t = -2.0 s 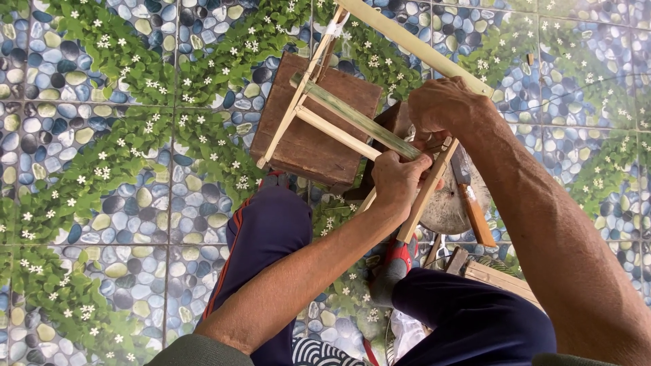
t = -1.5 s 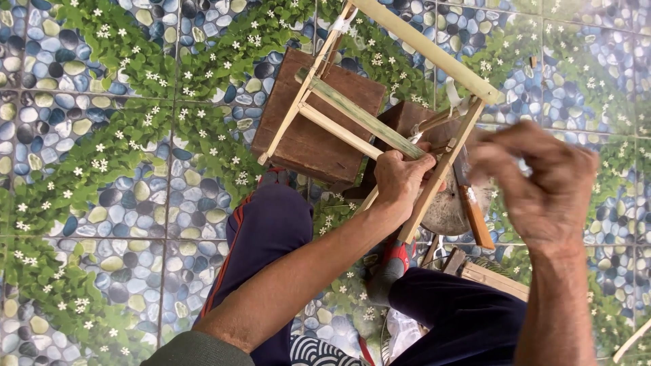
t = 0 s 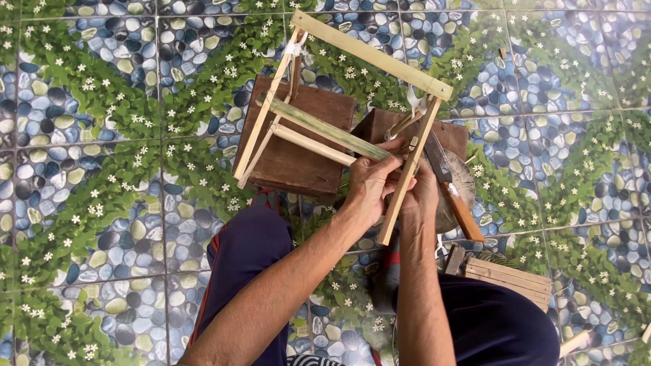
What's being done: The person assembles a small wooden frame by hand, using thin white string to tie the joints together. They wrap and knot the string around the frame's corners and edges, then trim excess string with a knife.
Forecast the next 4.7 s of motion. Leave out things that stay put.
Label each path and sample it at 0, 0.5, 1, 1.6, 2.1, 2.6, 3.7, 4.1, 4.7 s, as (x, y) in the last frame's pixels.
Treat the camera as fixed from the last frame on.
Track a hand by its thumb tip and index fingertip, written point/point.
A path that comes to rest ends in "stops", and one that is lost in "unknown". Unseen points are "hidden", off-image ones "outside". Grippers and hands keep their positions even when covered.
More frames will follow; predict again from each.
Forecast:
thin tying string: (415, 163) (429, 146) (428, 156) (438, 175) (433, 145) (421, 147) (443, 176) (457, 180) (481, 183)
left hand: (404, 157)/(402, 142) (404, 159)/(404, 141) (405, 159)/(406, 140) (402, 161)/(405, 141) (405, 164)/(409, 146) (402, 163)/(407, 145) (408, 162)/(412, 145) (417, 157)/(411, 148) (416, 159)/(414, 154)
right hand: (405, 154)/(401, 155) (432, 150)/(427, 143) (430, 160)/(429, 158) (456, 179)/(450, 173) (439, 135)/(437, 131) (417, 123)/(420, 129) (483, 165)/(465, 164) (493, 168)/(478, 171) (514, 183)/(501, 164)

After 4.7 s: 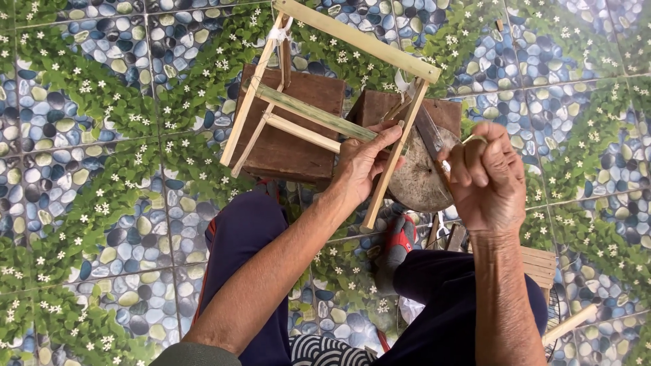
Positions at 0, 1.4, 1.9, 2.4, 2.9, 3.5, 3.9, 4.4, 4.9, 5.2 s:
thin tying string: (458, 146) (326, 138) (315, 137) (292, 149) (313, 130) (372, 122) (375, 136) stops
left hand: (398, 131)/(398, 128) (360, 136)/(391, 132) (324, 137)/(324, 139) (362, 149)/(343, 156) (341, 146)/(330, 137) (376, 135)/(376, 150) (380, 133)/(378, 144) (374, 134)/(375, 140) (369, 141)/(347, 131) (363, 146)/(350, 131)
right hand: (489, 144)/(476, 126) (330, 137)/(313, 142) (320, 142)/(309, 140) (305, 140)/(295, 137) (308, 134)/(299, 129) (375, 121)/(368, 120) (379, 144)/(377, 141) (381, 146)/(377, 142) (384, 140)/(379, 138) (385, 138)/(380, 138)

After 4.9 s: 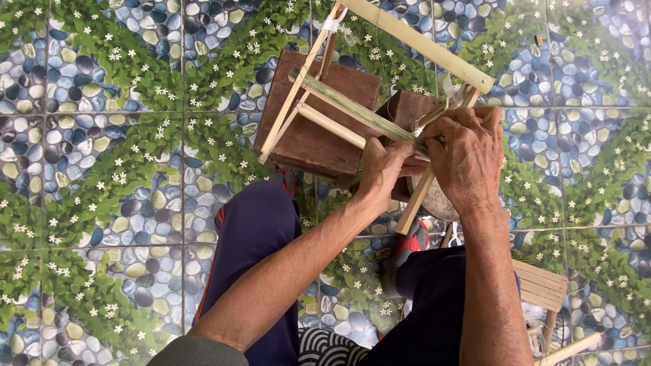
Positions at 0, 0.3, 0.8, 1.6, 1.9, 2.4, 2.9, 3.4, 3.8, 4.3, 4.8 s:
thin tying string: (423, 140) (420, 143) (414, 156) (413, 156) (417, 162) (422, 175) (428, 177) (419, 176) (417, 174) (404, 198) (401, 204)
left hand: (414, 143)/(389, 130) (405, 147)/(393, 130) (401, 166)/(398, 139) (406, 178)/(403, 178) (416, 183)/(416, 183) (418, 185)/(427, 185) (432, 161)/(414, 161) (425, 151)/(421, 156) (433, 155)/(425, 164) (435, 149)/(426, 153) (427, 153)/(423, 156)
right hand: (431, 144)/(426, 142) (432, 143)/(428, 142) (431, 143)/(428, 141) (431, 144)/(428, 143) (445, 125)/(439, 123) (423, 177)/(424, 168) (417, 177)/(415, 178) (409, 181)/(399, 193) (415, 178)/(403, 184) (410, 209)/(398, 201) (396, 221)/(391, 210)

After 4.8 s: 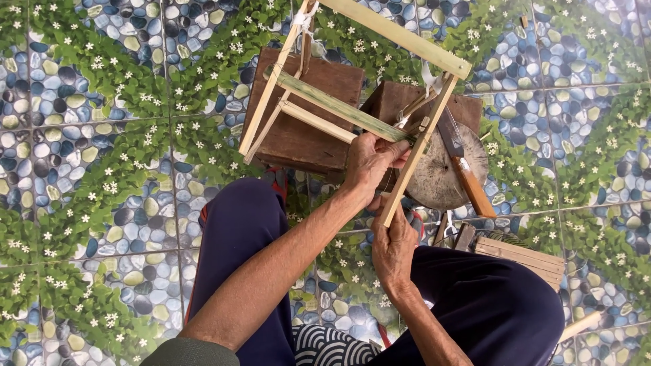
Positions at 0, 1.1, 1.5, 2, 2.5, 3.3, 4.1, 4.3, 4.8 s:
thin tying string: (384, 195) (365, 213) (360, 203) (449, 97) (484, 118) (415, 153) (397, 154) (390, 161) (407, 156)
left hand: (407, 142)/(404, 145) (403, 142)/(406, 138) (403, 141)/(403, 137) (400, 140)/(401, 137) (401, 142)/(404, 139) (409, 134)/(406, 128) (409, 135)/(401, 132) (409, 135)/(395, 141) (406, 142)/(395, 153)
right hand: (380, 212)/(375, 202) (363, 235)/(348, 227) (371, 232)/(342, 222) (484, 93)/(459, 93) (504, 120)/(496, 114) (407, 154)/(404, 156) (385, 159)/(388, 163) (375, 163)/(378, 169) (410, 170)/(414, 160)

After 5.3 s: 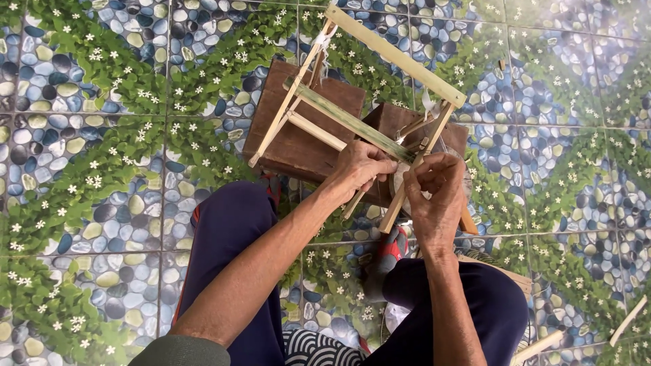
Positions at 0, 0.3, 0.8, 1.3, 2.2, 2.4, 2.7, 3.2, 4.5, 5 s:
thin tying string: (409, 168) (398, 165) (396, 167) (389, 166) (391, 163) (386, 161) (406, 136) (419, 129) (449, 119) (442, 122)
left hand: (398, 165)/(390, 167) (392, 162)/(386, 169) (392, 162)/(382, 165) (383, 167)/(381, 164) (400, 151)/(393, 154) (399, 157)/(393, 154) (399, 154)/(399, 155) (403, 157)/(404, 159) (404, 157)/(404, 156) (411, 164)/(402, 162)
right hand: (408, 173)/(425, 163) (408, 174)/(400, 164) (387, 173)/(388, 168) (388, 174)/(392, 165) (387, 169)/(387, 167) (380, 165)/(376, 163) (418, 119)/(414, 128) (443, 108)/(443, 118) (457, 103)/(465, 113) (451, 107)/(453, 114)

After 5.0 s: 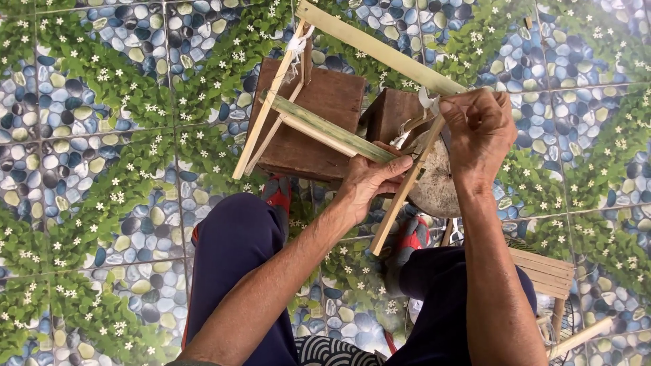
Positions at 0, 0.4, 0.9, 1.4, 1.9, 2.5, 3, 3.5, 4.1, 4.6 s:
thin tying string: (439, 114) (432, 112) (441, 120) (438, 130) (428, 120) (416, 131) (424, 126) (445, 125) (428, 139) (428, 159)
right hand: (449, 96)/(452, 104) (432, 96)/(439, 98) (440, 109)/(467, 100) (437, 126)/(444, 121) (435, 120)/(431, 117) (415, 116)/(422, 135) (426, 117)/(413, 129) (465, 117)/(468, 114) (415, 135)/(412, 126) (421, 152)/(423, 154)

